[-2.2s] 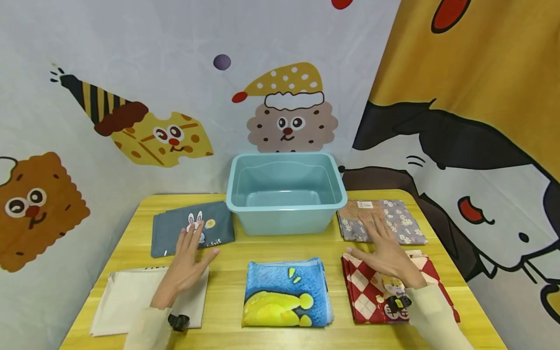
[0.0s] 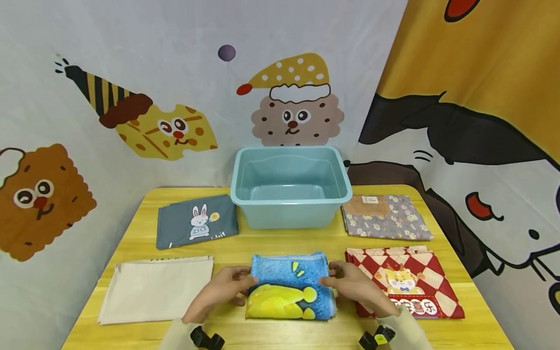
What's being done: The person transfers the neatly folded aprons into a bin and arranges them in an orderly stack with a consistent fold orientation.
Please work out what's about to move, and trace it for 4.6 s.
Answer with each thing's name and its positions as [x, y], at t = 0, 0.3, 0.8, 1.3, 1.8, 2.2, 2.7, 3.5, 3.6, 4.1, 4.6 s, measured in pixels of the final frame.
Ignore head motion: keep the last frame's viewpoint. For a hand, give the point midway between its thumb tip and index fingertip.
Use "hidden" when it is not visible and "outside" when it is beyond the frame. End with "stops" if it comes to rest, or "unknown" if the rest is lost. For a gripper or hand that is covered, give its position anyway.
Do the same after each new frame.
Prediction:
blue and yellow folded apron: [291, 286] [290, 286] [292, 283] [290, 281] [288, 278] [286, 274] [288, 265] [288, 247] [288, 242] [290, 218] [292, 191]
left hand: [255, 275] [258, 277] [261, 280] [262, 280] [258, 272] [258, 269] [252, 256] [249, 238] [250, 233] [249, 207] [252, 180]
right hand: [325, 274] [324, 274] [325, 275] [322, 274] [320, 271] [322, 265] [322, 256] [328, 234] [328, 230] [332, 204] [333, 177]

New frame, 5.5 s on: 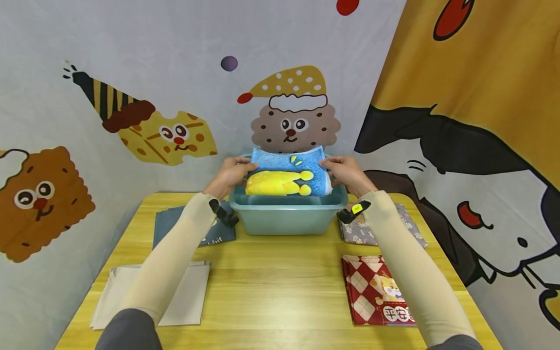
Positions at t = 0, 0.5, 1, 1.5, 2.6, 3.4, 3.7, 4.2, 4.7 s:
blue and yellow folded apron: [288, 172] [287, 200] stops
left hand: [257, 162] [248, 157] [258, 163] [275, 178] [318, 238] [344, 284] [353, 298] [359, 313] [356, 314]
right hand: [323, 160] [326, 162] [324, 167] [330, 176] [366, 211] [382, 242] [389, 262] [389, 275] [384, 275]

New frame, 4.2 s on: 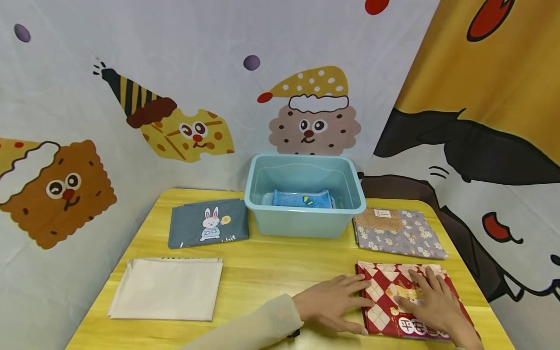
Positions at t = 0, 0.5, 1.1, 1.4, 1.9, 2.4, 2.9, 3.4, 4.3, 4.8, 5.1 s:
red diamond-patterned folded apron: [411, 299] [409, 299] [395, 295] [385, 294] [371, 291] [357, 289] [344, 288] [330, 288] [320, 287] stops
left hand: [374, 321] [371, 322] [355, 315] [345, 312] [331, 308] [317, 303] [302, 301] [289, 297] [284, 275] [279, 264] [277, 268]
right hand: [406, 284] [401, 284] [387, 281] [377, 280] [364, 277] [350, 276] [337, 274] [325, 274] [333, 277] [355, 267] [360, 272]

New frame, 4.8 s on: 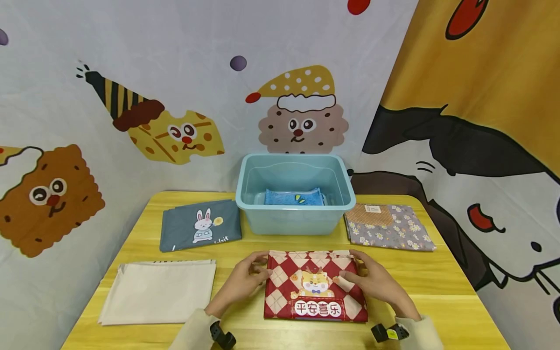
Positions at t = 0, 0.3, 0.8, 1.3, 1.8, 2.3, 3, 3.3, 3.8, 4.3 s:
red diamond-patterned folded apron: [314, 284] [314, 284] [314, 284] [313, 282] [311, 282] [309, 278] [307, 266] [306, 259] [305, 247] [300, 236]
left hand: [272, 263] [270, 267] [273, 274] [272, 275] [269, 274] [268, 269] [265, 250] [263, 245] [259, 233] [254, 221]
right hand: [347, 262] [352, 267] [351, 271] [354, 276] [349, 281] [347, 270] [350, 254] [351, 250] [350, 236] [349, 224]

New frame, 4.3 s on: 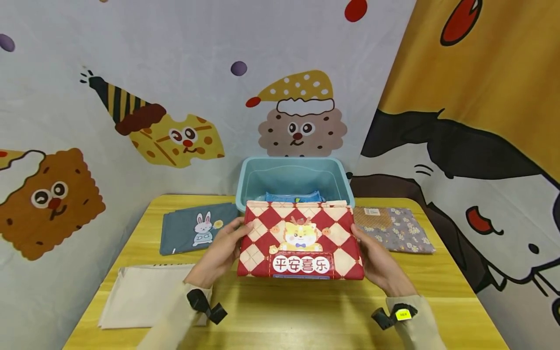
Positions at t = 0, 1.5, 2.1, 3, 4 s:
red diamond-patterned folded apron: [300, 238] [297, 185] [295, 175] [292, 202] [292, 202]
left hand: [254, 223] [255, 173] [255, 162] [254, 163] [307, 202]
right hand: [349, 227] [340, 174] [335, 163] [345, 169] [358, 183]

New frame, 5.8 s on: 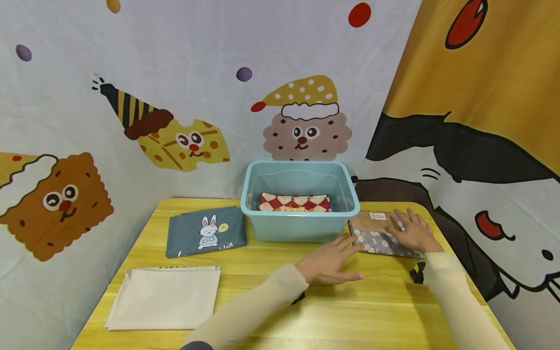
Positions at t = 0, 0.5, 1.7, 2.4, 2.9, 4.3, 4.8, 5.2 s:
gray floral folded apron: [392, 234] [393, 234] [392, 237] [391, 244] [390, 251] [382, 273] [370, 276] [357, 276]
left hand: [368, 261] [374, 265] [372, 269] [371, 279] unknown
right hand: [393, 219] [391, 226] [389, 233] [388, 240] [387, 248] [379, 267] [365, 269] [352, 269]

